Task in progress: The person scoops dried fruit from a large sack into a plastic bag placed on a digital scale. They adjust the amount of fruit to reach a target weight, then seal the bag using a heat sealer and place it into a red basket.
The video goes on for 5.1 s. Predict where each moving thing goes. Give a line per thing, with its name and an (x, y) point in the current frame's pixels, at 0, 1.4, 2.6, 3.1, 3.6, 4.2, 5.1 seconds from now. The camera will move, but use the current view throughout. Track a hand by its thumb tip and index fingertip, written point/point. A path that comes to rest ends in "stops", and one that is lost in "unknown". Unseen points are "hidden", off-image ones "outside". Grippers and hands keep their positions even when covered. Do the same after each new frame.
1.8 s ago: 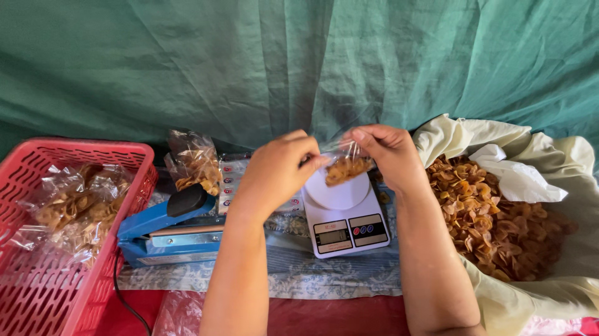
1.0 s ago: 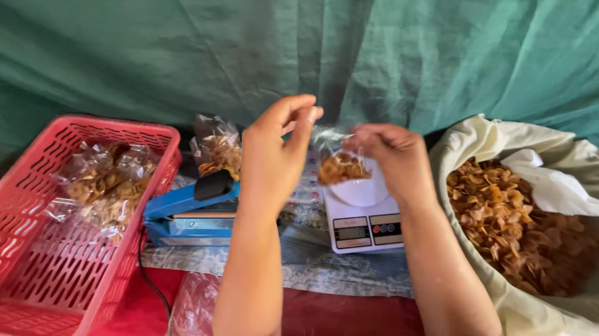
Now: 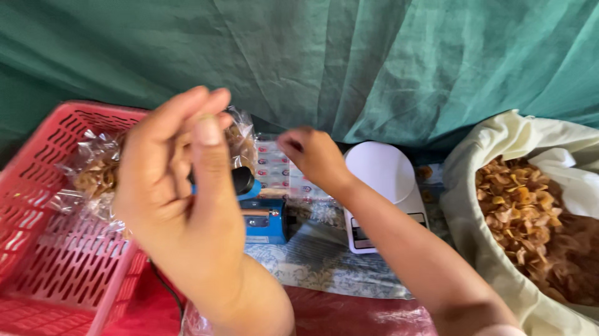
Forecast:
small clear plastic bag: hidden hidden (399, 165) (419, 141) (402, 174) (405, 173) (480, 153)
left hand: (213, 120)/(202, 102) (312, 186)/(312, 182) (375, 161)/(370, 174) (401, 137)/(390, 153) (405, 154)/(389, 159) (404, 154)/(391, 150) (460, 158)/(474, 148)
right hand: (284, 148)/(284, 144) (328, 203)/(321, 185) (436, 144)/(423, 144) (458, 139)/(445, 138) (414, 156)/(427, 146) (418, 160)/(427, 158) (535, 204)/(543, 193)

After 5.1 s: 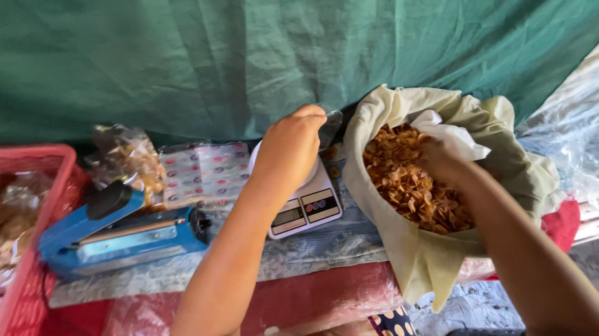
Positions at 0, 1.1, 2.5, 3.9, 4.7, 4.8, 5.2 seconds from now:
small clear plastic bag: (328, 127) (331, 139) (332, 149) (314, 139) (326, 158) (324, 156) (323, 152)
pinch of dried fruit slices: hidden (416, 147) (331, 138) hidden hidden hidden hidden
left hand: (313, 135)/(323, 124) (316, 152)/(324, 139) (324, 156)/(329, 142) (310, 152)/(315, 130) (332, 164)/(332, 149) (331, 163)/(329, 145) (320, 160)/(323, 138)
right hand: (414, 161)/(418, 150) (417, 151)/(414, 142) (354, 148)/(339, 140) (390, 149)/(395, 142) (336, 155)/(330, 149) (347, 152)/(335, 143) (410, 160)/(409, 150)

